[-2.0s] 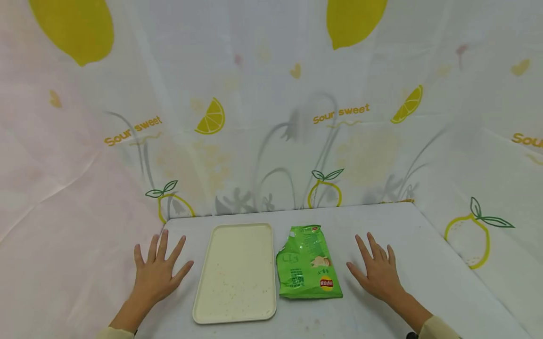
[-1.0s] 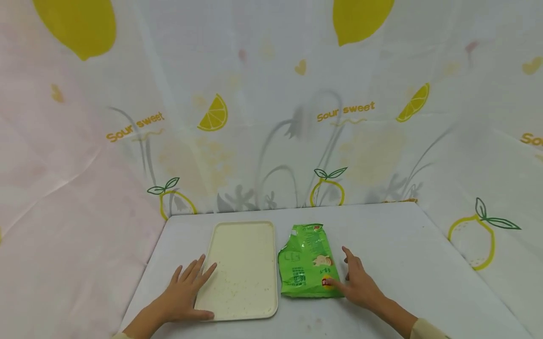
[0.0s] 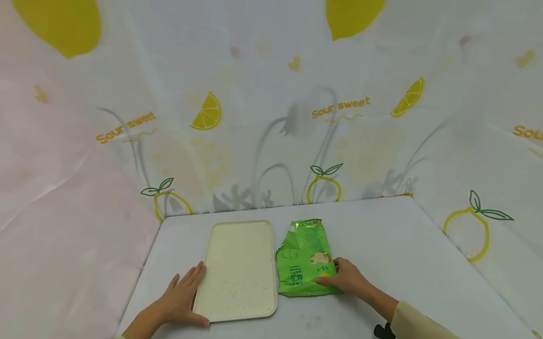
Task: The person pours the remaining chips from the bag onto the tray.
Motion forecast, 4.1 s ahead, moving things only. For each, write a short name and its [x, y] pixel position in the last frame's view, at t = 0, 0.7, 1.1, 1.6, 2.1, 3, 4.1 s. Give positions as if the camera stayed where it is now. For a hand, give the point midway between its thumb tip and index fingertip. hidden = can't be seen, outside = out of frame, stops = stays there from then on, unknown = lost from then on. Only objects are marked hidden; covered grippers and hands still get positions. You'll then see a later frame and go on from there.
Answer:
green chip bag: [305, 260] [305, 258] [301, 263] [299, 256] [293, 253] [282, 255] [271, 246]
right hand: [321, 275] [318, 278] [314, 277] [313, 268] [307, 264] [295, 267] [284, 260]

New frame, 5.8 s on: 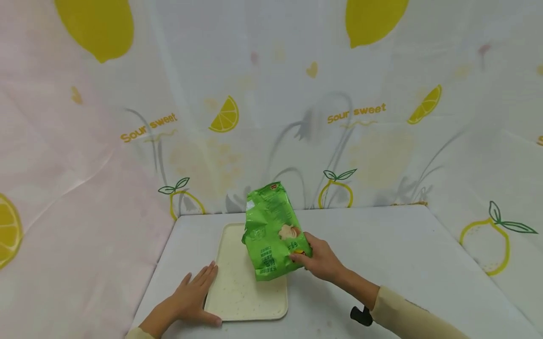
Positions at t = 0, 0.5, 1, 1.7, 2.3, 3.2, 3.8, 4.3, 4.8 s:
green chip bag: [274, 233] [271, 240] [269, 248] [268, 245] [263, 249] [269, 246] [267, 249] [270, 247] [271, 234]

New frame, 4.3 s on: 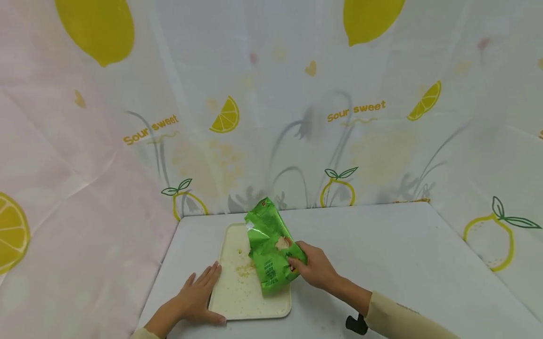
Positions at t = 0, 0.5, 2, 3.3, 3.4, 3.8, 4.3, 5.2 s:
green chip bag: [272, 246] [273, 232] [273, 245] [270, 242] [270, 245] [269, 242] [272, 233] [269, 244]

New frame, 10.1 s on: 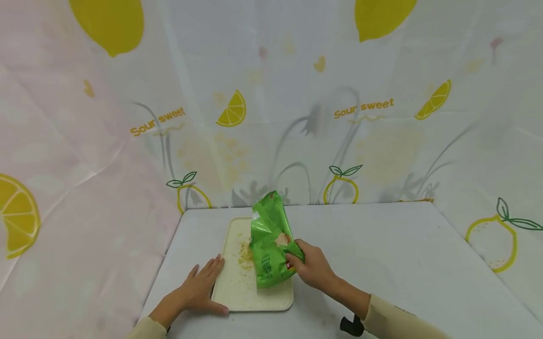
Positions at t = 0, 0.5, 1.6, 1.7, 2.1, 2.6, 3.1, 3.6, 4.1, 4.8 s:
green chip bag: [272, 240] [276, 227] [273, 239] [276, 227] [274, 239] [275, 235] [267, 239] [274, 224] [274, 227] [277, 222]
right hand: [282, 253] [285, 247] [285, 253] [286, 248] [285, 251] [286, 250] [283, 248] [285, 241] [287, 241] [290, 242]

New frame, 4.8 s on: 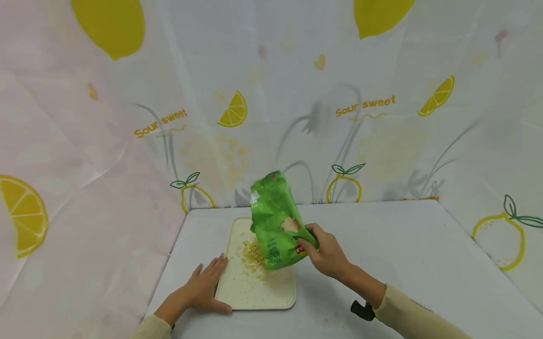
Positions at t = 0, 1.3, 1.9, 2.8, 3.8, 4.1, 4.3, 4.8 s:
green chip bag: [278, 221] [275, 213] [277, 240] [277, 230] [278, 236] [279, 218] [277, 238] [277, 223]

